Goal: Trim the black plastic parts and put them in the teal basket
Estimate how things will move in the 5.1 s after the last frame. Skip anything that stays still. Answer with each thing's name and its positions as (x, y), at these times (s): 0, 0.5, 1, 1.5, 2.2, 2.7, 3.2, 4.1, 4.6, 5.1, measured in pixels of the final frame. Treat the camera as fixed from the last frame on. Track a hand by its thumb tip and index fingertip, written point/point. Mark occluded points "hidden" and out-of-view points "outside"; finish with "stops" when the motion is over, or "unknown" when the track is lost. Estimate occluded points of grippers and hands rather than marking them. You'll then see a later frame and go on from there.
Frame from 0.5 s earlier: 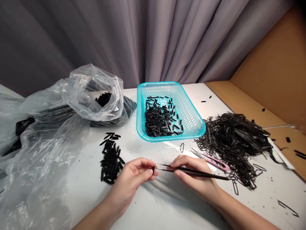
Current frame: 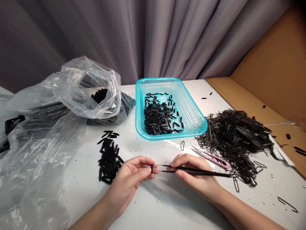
black tweezers: (194, 171) (191, 172) (192, 175) (194, 181) (196, 193) (191, 176) (194, 169) (197, 181) (193, 169) (185, 165)
small black plastic part: (152, 169) (154, 171) (154, 170) (155, 170) (155, 170) (155, 170) (154, 169) (156, 171) stops
left hand: (153, 167)/(155, 164) (157, 173)/(156, 166) (157, 173)/(156, 165) (158, 175)/(157, 167) (158, 172)/(156, 165) (157, 173)/(155, 165) (156, 171)/(155, 165) (159, 175)/(159, 167) (160, 176)/(162, 168) (159, 176)/(161, 169)
right hand: (175, 172)/(173, 169) (173, 175)/(170, 173) (174, 179)/(170, 176) (174, 182)/(169, 177) (172, 183)/(165, 183) (173, 168)/(169, 166) (178, 170)/(175, 165) (174, 179)/(170, 177) (173, 173)/(172, 174) (173, 169)/(173, 173)

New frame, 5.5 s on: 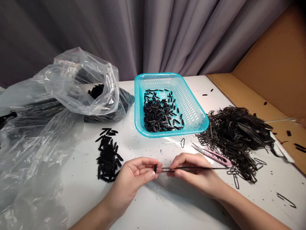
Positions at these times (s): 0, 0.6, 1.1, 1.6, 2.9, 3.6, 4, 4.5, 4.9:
black tweezers: (192, 169) (192, 171) (186, 161) (186, 162) (196, 147) (196, 150) (198, 161) (191, 163) (190, 164)
left hand: (158, 172)/(159, 164) (158, 172)/(159, 164) (160, 176)/(161, 168) (158, 172)/(160, 164) (119, 156)/(119, 167) (155, 162)/(155, 158) (160, 166)/(162, 162) (161, 171)/(161, 161) (162, 172)/(162, 163)
right hand: (175, 173)/(172, 172) (174, 175)/(172, 175) (173, 166)/(173, 170) (174, 167)/(175, 172) (183, 143)/(186, 152) (186, 145)/(185, 151) (184, 159)/(183, 162) (175, 167)/(174, 167) (174, 168)/(173, 169)

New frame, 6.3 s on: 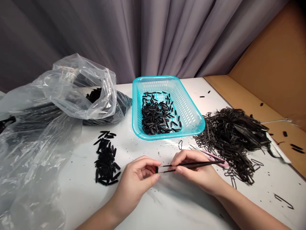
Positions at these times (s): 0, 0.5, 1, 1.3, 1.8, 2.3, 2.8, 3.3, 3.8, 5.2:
black tweezers: (190, 165) (190, 168) (190, 166) (186, 164) (194, 151) (195, 149) (196, 149) (196, 149) (194, 150) (188, 161)
small black plastic part: (157, 170) (157, 170) (157, 171) (157, 171) (157, 170) (147, 158) (136, 157) hidden hidden hidden
left hand: (160, 175)/(162, 167) (160, 175)/(162, 167) (160, 175)/(163, 169) (159, 175)/(162, 169) (159, 175)/(162, 168) (146, 160)/(153, 138) (136, 162)/(141, 157) (150, 145)/(146, 126) (116, 158)/(125, 151) (156, 166)/(156, 162)
right hand: (174, 168)/(174, 169) (174, 172)/(172, 172) (172, 169)/(173, 172) (171, 170)/(171, 173) (184, 147)/(185, 153) (185, 143)/(186, 150) (185, 145)/(185, 150) (185, 145)/(185, 151) (184, 146)/(185, 152) (172, 166)/(171, 163)

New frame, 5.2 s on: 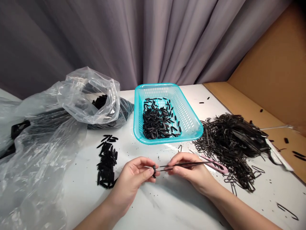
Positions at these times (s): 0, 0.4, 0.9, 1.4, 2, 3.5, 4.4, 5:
black tweezers: (185, 165) (184, 167) (186, 170) (181, 162) (189, 163) (193, 187) (204, 197) (201, 198)
small black plastic part: (154, 171) (154, 171) (154, 172) (155, 172) (155, 170) (153, 176) (157, 178) (156, 179)
left hand: (155, 169)/(155, 166) (156, 172)/(155, 167) (156, 172)/(157, 166) (156, 173)/(158, 166) (157, 172)/(158, 164) (156, 179)/(158, 170) (159, 183)/(161, 172) (158, 184)/(161, 173)
right hand: (171, 170)/(170, 167) (170, 171)/(169, 171) (169, 173)/(168, 175) (169, 162)/(170, 167) (173, 163)/(173, 165) (172, 189)/(168, 187) (179, 189)/(172, 187) (175, 189)/(169, 189)

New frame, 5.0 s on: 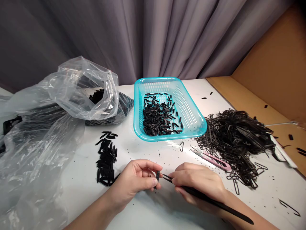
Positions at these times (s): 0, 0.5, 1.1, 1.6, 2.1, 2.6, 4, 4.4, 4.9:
black tweezers: (206, 198) (205, 195) (205, 196) (188, 167) (181, 162) (196, 166) (204, 191) (191, 174) (180, 163)
small black plastic part: (157, 178) (156, 180) (156, 182) (155, 174) (156, 173) (156, 170) (155, 183) (155, 180) (155, 172)
left hand: (160, 183)/(162, 171) (158, 185)/(160, 172) (158, 189)/(160, 176) (158, 178)/(160, 169) (159, 175)/(161, 165) (157, 173)/(159, 163) (155, 188)/(161, 177) (158, 185)/(160, 174) (159, 176)/(159, 165)
right hand: (177, 188)/(172, 188) (181, 195)/(173, 192) (181, 197)/(173, 194) (172, 169)/(172, 173) (170, 161)/(172, 169) (179, 165)/(178, 165) (180, 198)/(172, 193) (175, 177)/(172, 179) (172, 160)/(171, 167)

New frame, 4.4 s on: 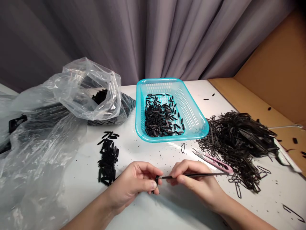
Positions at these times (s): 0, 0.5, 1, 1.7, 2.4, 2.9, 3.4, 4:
black tweezers: (192, 176) (182, 165) (191, 164) (197, 175) (199, 181) (181, 197) (183, 195) (201, 191)
small black plastic part: (156, 181) (156, 173) (159, 172) (158, 173) (157, 172) (156, 168) (160, 173) (155, 167)
left hand: (159, 187)/(161, 175) (160, 177)/(160, 166) (162, 175)/(163, 165) (160, 176)/(161, 168) (159, 175)/(158, 168) (159, 170)/(156, 164) (160, 174)/(159, 165) (158, 169)/(158, 160)
right hand: (176, 178)/(174, 181) (173, 162)/(173, 169) (182, 161)/(180, 167) (176, 174)/(174, 176) (176, 178)/(173, 179) (174, 195)/(165, 185) (176, 189)/(167, 178) (175, 187)/(170, 173)

